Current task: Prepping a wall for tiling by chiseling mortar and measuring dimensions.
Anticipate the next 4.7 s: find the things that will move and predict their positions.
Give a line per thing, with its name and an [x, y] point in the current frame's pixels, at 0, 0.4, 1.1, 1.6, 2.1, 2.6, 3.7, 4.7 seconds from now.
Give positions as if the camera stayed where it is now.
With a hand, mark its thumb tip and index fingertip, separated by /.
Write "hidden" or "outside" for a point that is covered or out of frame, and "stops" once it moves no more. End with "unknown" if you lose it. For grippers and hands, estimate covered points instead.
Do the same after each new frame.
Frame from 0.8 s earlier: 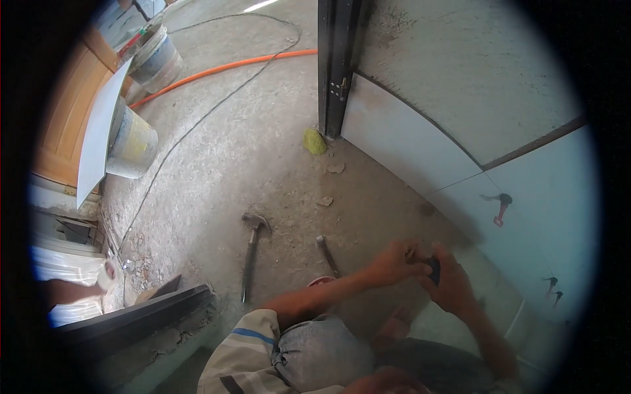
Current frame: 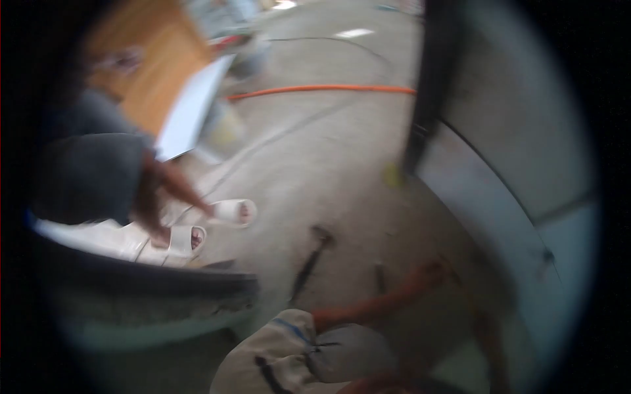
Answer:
yellow tape measure: [461, 285] [488, 253] [518, 210] [511, 197] [503, 190] [508, 194] [513, 192] [516, 194]
left hand: [440, 268]/[439, 270] [458, 218]/[456, 229] [458, 139]/[460, 149] [453, 133]/[456, 145] [444, 130]/[446, 140] [425, 228]/[422, 234] [399, 264]/[392, 262] [401, 275]/[395, 275]
right hand: [473, 319]/[475, 313] [518, 313]/[522, 303] [565, 307]/[568, 301] [565, 294]/[568, 288] [562, 293]/[562, 278] [560, 285]/[562, 272] [569, 281]/[571, 270] [567, 286]/[569, 280]

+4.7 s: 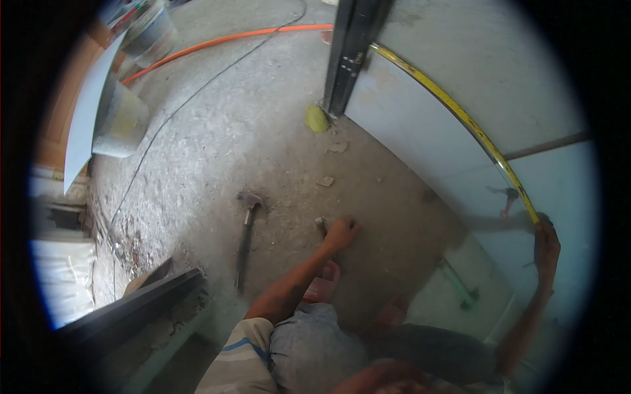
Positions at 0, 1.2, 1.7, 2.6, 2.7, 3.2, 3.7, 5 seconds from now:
yellow tape measure: [475, 131] [466, 126] [492, 117] [557, 64] [561, 66] [560, 68] [567, 71] [286, 163]
left hand: [359, 225]/[351, 226] [350, 236]/[338, 240] [349, 234]/[344, 234] [347, 231]/[341, 233] [346, 232]/[340, 234] [343, 232]/[338, 233] [345, 233]/[341, 234] [277, 243]/[271, 243]
right hand: [540, 226]/[541, 220] [532, 219]/[532, 213] [555, 239]/[554, 233] [610, 217]/[611, 209] [611, 218]/[611, 210] [611, 217]/[612, 209] [613, 220]/[615, 211] [409, 257]/[403, 239]

